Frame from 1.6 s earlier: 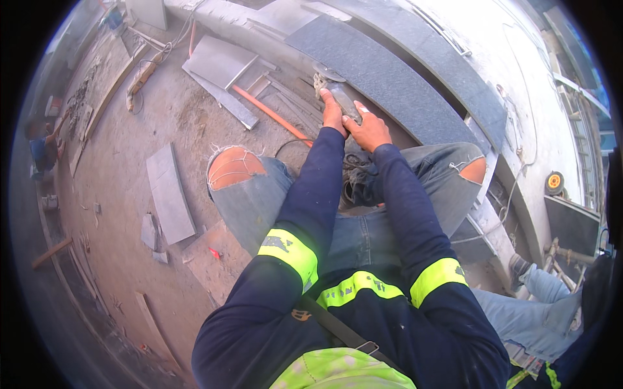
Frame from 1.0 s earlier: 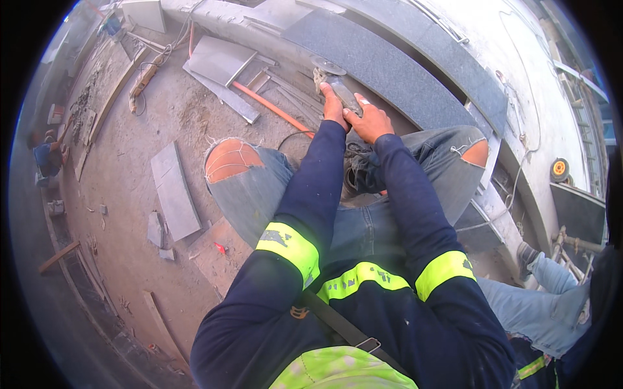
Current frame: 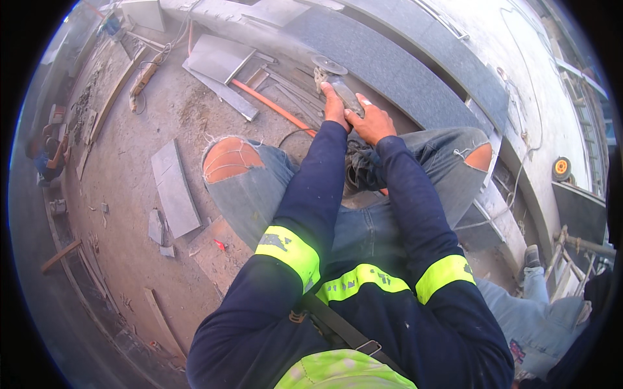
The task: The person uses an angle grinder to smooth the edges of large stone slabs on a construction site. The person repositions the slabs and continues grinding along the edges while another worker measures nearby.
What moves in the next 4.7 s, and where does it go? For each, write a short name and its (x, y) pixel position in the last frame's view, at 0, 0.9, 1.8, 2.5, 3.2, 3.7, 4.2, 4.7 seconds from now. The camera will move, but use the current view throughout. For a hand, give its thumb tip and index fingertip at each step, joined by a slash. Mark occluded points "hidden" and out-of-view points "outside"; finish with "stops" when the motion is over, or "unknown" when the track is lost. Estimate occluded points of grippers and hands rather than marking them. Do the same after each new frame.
grey angle grinder: (340, 88) (336, 81) (249, 65) (263, 15) (237, 18) (222, 29) (247, 22) (222, 40)
grey power cable with blue-white plug: (512, 202) (512, 202) (512, 202) (512, 202) (433, 317) (470, 305) (466, 304) (462, 272)
left hand: (321, 83)/(346, 85) (320, 79)/(343, 81) (245, 50)/(257, 50) (250, 0)/(263, 0) (228, 3)/(238, 2) (222, 9)/(234, 12) (244, 6)/(257, 7) (217, 18)/(223, 19)
right hand: (347, 112)/(362, 95) (343, 106)/(358, 90) (333, 113)/(355, 60) (374, 248)/(382, 244) (450, 319)/(452, 318) (369, 278)/(373, 279) (382, 243)/(382, 244) (396, 244)/(395, 245)

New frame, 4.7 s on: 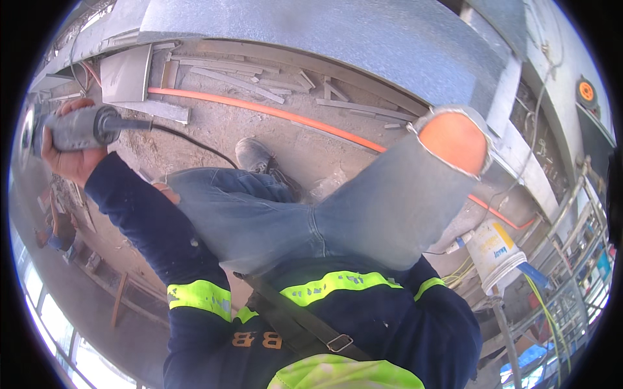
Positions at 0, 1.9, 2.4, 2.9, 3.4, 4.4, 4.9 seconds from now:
grey angle grinder: (73, 130) (97, 277) (144, 252) (100, 212) (146, 166) (168, 220) (234, 108)
grey power cable with blue-white plug: (458, 244) (540, 117) stops
left hand: (50, 135)/(60, 114) (67, 270)/(69, 247) (106, 255)/(105, 222) (78, 214)/(89, 187) (128, 156)/(141, 135) (143, 224)/(159, 184) (242, 97)/(253, 87)
right hand: (380, 200)/(383, 195) (393, 159)/(395, 154) (415, 167)/(414, 158) (418, 176)/(417, 164) (447, 191)/(447, 182) (554, 246)/(553, 187) (285, 144)/(267, 75)

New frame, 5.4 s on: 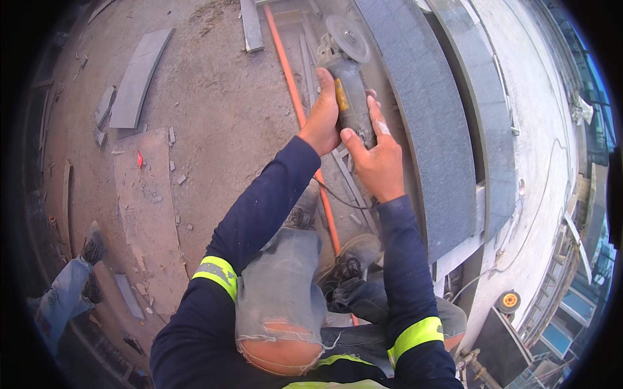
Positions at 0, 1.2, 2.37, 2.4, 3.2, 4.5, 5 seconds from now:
grey angle grinder: (349, 89) (351, 68) (357, 74) (357, 75) (363, 75) stops
left hand: (318, 69)/(366, 86) (329, 47)/(362, 59) (335, 52)/(368, 66) (335, 51)/(368, 65) (345, 56)/(372, 70) (349, 62)/(374, 75) (349, 59)/(372, 71)
right hand: (346, 131)/(374, 96) (346, 98)/(371, 77) (350, 104)/(375, 82) (351, 103)/(375, 81) (359, 103)/(381, 85) stops

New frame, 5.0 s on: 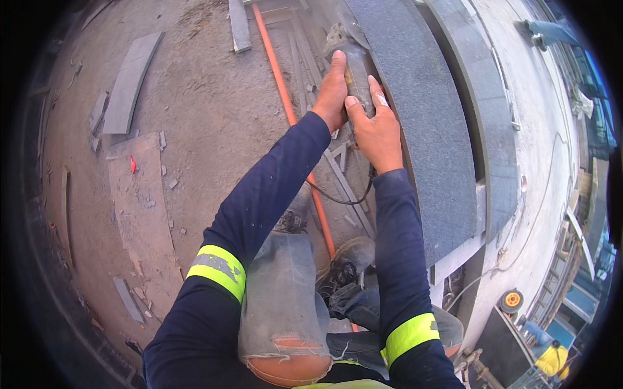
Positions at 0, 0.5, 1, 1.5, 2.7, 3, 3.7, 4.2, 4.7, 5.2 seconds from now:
grey angle grinder: (355, 71) (352, 76) (355, 72) (357, 78) (357, 77) (357, 77) (358, 87) (358, 93) (358, 82) (360, 84)
left hand: (335, 53)/(361, 65) (333, 58)/(365, 73) (335, 56)/(364, 68) (340, 58)/(365, 69) (338, 58)/(365, 71) (339, 56)/(365, 71) (338, 66)/(367, 79) (340, 73)/(370, 88) (340, 62)/(366, 74) (342, 65)/(367, 77)
right hand: (350, 102)/(372, 81) (348, 110)/(371, 89) (350, 105)/(373, 84) (354, 108)/(375, 90) (355, 108)/(377, 85) (356, 107)/(376, 85) (354, 120)/(378, 95) unknown

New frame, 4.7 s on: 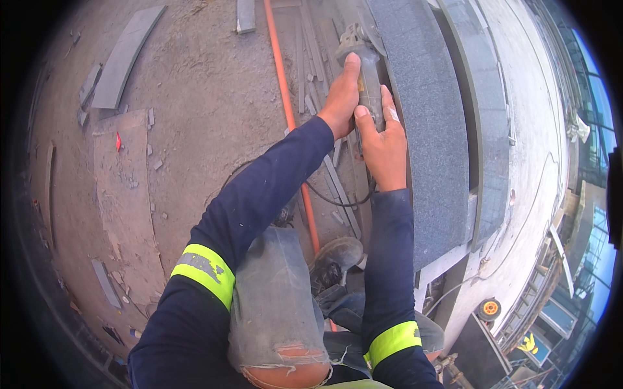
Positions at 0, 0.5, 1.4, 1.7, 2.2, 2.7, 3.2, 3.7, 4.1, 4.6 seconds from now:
grey angle grinder: (366, 78) (368, 80) (366, 92) (367, 94) (364, 75) (364, 73) (367, 82) (367, 87) stops
left hand: (350, 55)/(374, 71) (352, 58)/(374, 74) (350, 69)/(374, 83) (350, 71)/(376, 87) (347, 54)/(373, 71) (347, 52)/(371, 69) (349, 61)/(375, 78) (350, 66)/(376, 82) stops
right hand: (361, 110)/(385, 90) (362, 114)/(386, 94) (359, 129)/(388, 104) (361, 130)/(387, 108) (359, 108)/(384, 88) (360, 105)/(384, 83) (360, 117)/(385, 97) (361, 123)/(386, 102) stops

